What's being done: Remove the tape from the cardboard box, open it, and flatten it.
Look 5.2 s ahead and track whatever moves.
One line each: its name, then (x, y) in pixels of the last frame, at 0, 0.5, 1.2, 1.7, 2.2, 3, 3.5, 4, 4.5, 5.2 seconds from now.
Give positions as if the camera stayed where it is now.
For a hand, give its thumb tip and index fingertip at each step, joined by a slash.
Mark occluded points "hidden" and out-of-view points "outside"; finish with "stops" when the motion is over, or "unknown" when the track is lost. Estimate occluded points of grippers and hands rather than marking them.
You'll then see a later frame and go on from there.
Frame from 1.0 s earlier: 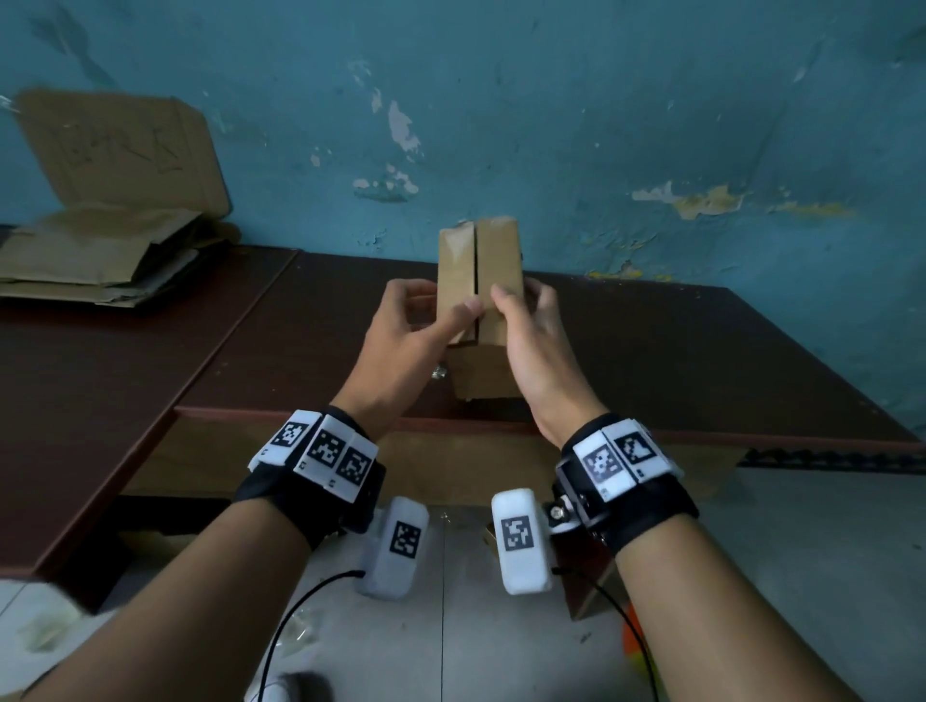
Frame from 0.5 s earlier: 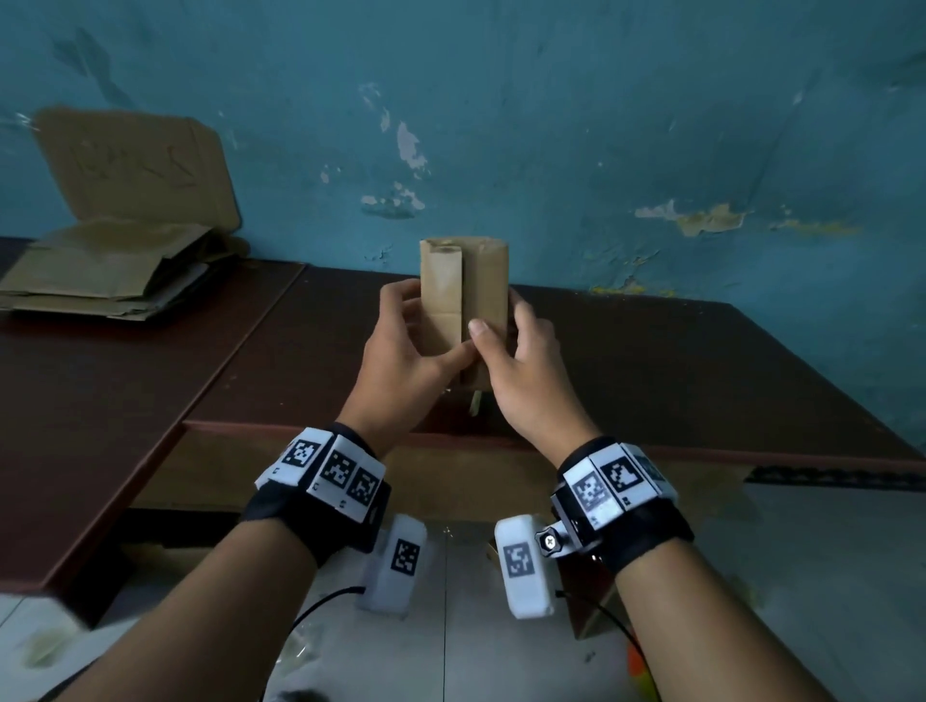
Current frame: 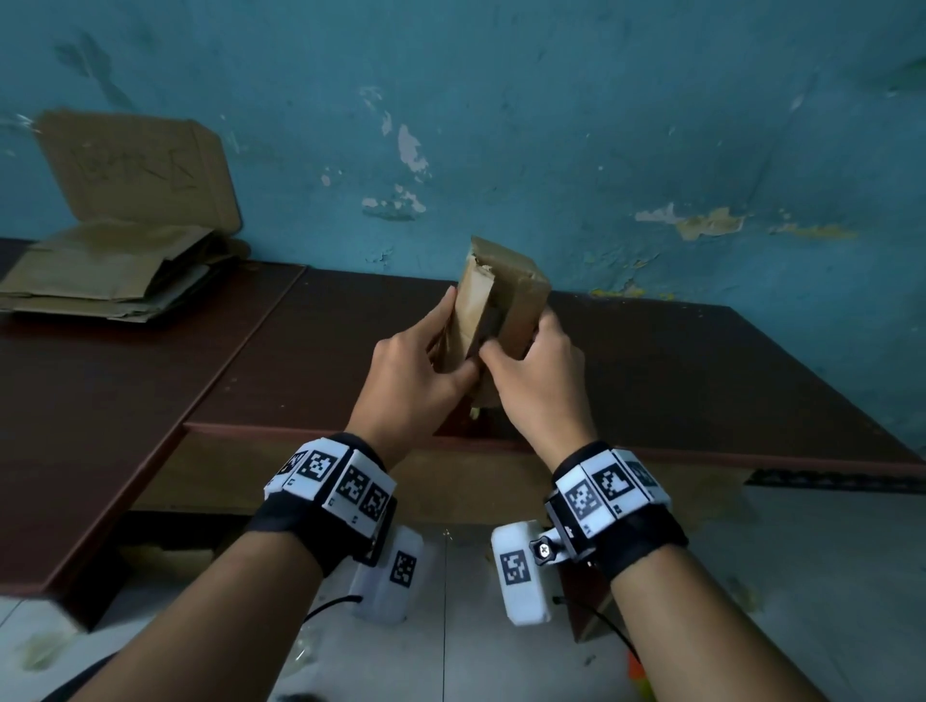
small brown cardboard box: (495, 316) (495, 319) (494, 317) (494, 327) (493, 322) (495, 331) (497, 345) (449, 345) (430, 334) (334, 308)
left hand: (473, 355)/(453, 282) (428, 302)/(437, 351) (449, 358)/(451, 284) (463, 382)/(470, 284) (467, 383)/(477, 281) (472, 338)/(470, 269) (467, 331)/(481, 292) (431, 267)/(413, 251) (453, 303)/(427, 268) (290, 282)/(321, 285)
right hand: (488, 336)/(506, 316) (535, 322)/(538, 354) (509, 327)/(555, 278) (523, 285)/(526, 299) (507, 282)/(511, 301) (548, 251)/(515, 254) (544, 264)/(516, 272) (472, 298)/(432, 293) (439, 312)/(411, 300) (344, 304)/(403, 262)

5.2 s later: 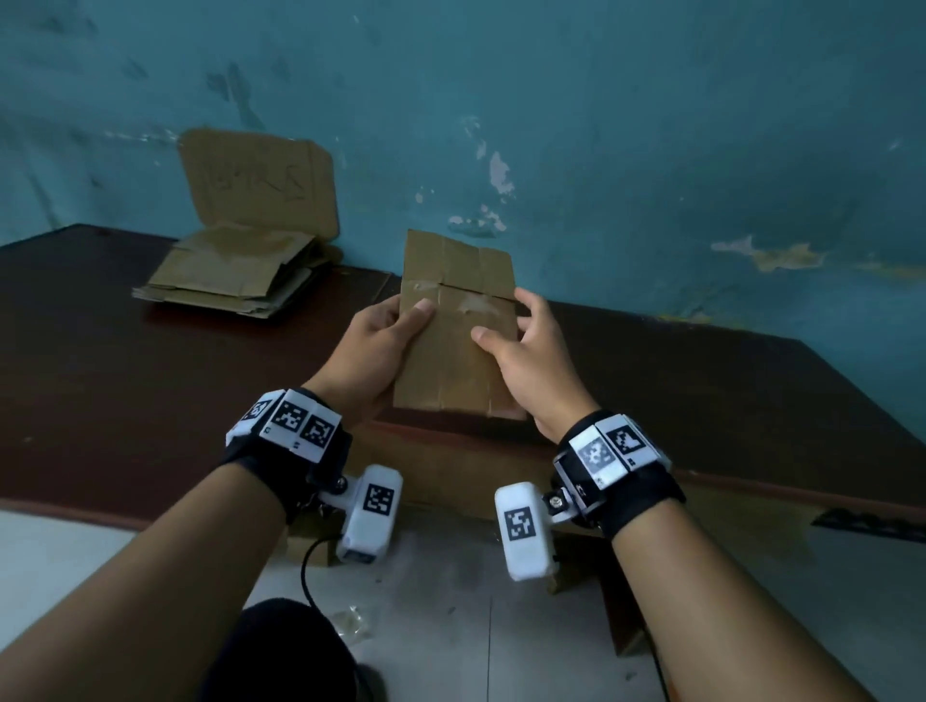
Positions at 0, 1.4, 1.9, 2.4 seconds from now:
small brown cardboard box: (456, 326) (231, 252) (246, 274) (249, 270)
left hand: (427, 303)/(448, 305) (208, 268)/(225, 244) (235, 302)/(228, 288) (232, 297)/(215, 268)
right hand: (468, 324)/(512, 287) (241, 260)/(258, 261) (257, 302)/(264, 291) (249, 308)/(266, 282)

